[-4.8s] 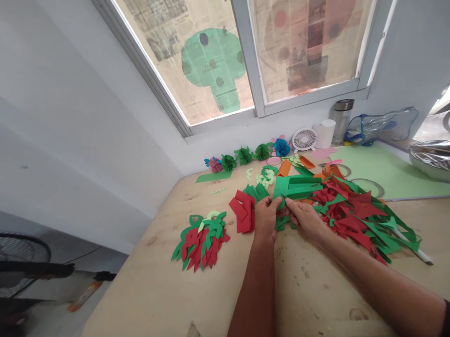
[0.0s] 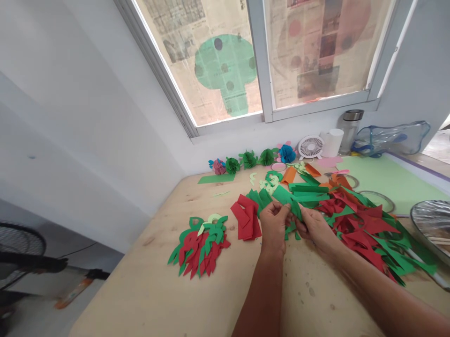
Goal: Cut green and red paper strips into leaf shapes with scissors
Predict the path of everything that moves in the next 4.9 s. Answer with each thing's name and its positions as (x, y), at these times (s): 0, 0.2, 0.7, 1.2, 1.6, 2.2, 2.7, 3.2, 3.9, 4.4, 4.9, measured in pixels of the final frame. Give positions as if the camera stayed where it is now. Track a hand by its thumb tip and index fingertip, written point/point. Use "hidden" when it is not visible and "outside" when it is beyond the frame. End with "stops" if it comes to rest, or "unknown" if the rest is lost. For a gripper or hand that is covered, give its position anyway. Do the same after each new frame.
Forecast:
folded green paper piece: (288, 200) (288, 199) (288, 200) (288, 200) (290, 201) (291, 201) (291, 200) (292, 201) (292, 203) (289, 209) (286, 212)

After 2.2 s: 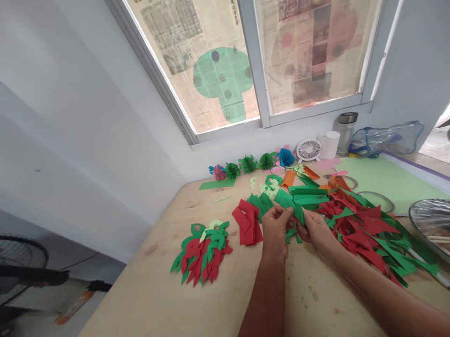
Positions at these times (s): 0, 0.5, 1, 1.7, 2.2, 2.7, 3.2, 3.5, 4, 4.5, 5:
folded green paper piece: (290, 204) (290, 203) (291, 204) (291, 206) (289, 212) (286, 215) (287, 218) (288, 217) (289, 217) (287, 220) (287, 220)
left hand: (293, 208)/(287, 216) (293, 206)/(288, 216) (294, 206)/(289, 217) (293, 207)/(286, 215) (289, 206)/(283, 211) stops
right hand: (295, 207)/(298, 226) (297, 205)/(303, 227) (298, 205)/(304, 226) (296, 206)/(302, 225) (294, 208)/(304, 228) (291, 209)/(303, 234) (291, 209)/(302, 233) stops

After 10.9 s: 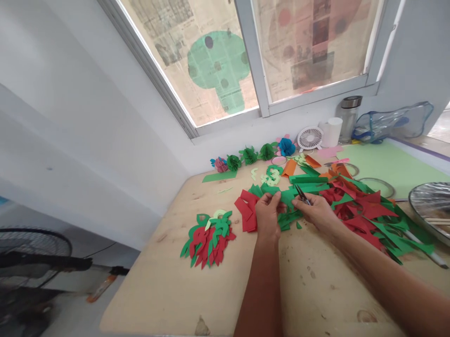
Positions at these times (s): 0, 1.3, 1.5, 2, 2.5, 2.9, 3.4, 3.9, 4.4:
small dark scissors: (302, 195) (298, 209) (298, 208) (296, 204) (295, 204) (294, 203) (294, 203) (292, 204) (290, 204)
folded green paper piece: (285, 198) (275, 193) stops
left hand: (282, 192)/(278, 199) (281, 190)/(281, 194) (282, 190)/(282, 195) (283, 190)/(283, 194) (282, 190)/(282, 194) (282, 189)/(284, 194) (282, 189)/(285, 193) (281, 189)/(281, 193) (278, 190)/(277, 195)
right hand: (289, 199)/(298, 204) (291, 197)/(290, 212) (291, 197)/(291, 213) (291, 196)/(292, 212) (292, 196)/(292, 213) (292, 196)/(292, 213) (292, 196)/(293, 213) stops

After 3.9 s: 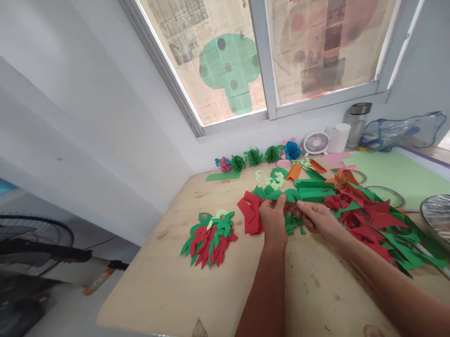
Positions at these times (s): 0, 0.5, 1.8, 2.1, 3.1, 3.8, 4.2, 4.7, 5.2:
folded green paper piece: (283, 196) (282, 197) (283, 194) (285, 196) (286, 197) (288, 199) (289, 200) (288, 204) (286, 209)

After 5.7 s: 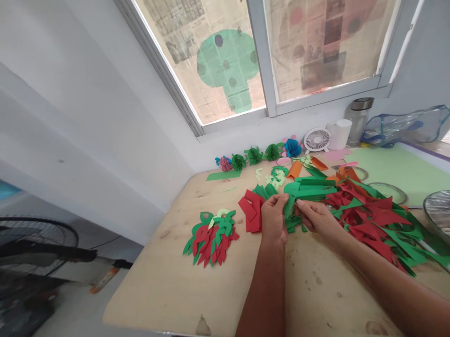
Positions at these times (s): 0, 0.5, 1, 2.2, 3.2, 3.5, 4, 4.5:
small dark scissors: (296, 205) (298, 206) (300, 205) hidden hidden hidden (315, 196) (319, 193)
folded green paper piece: (289, 207) (291, 207) (294, 207) (296, 207) (298, 205) (298, 207) (300, 208) (281, 207)
left hand: (289, 195)/(286, 201) (291, 195)/(288, 201) (293, 196)/(290, 202) (292, 195)/(288, 200) (293, 196)/(288, 201) (293, 195)/(288, 200) (298, 198)/(292, 203) (280, 192)/(277, 197)
right hand: (296, 201)/(299, 218) (297, 200)/(300, 217) (298, 199)/(304, 217) (296, 200)/(305, 217) (297, 201)/(306, 217) (297, 200)/(306, 217) (303, 197)/(311, 206) (305, 196)/(310, 204)

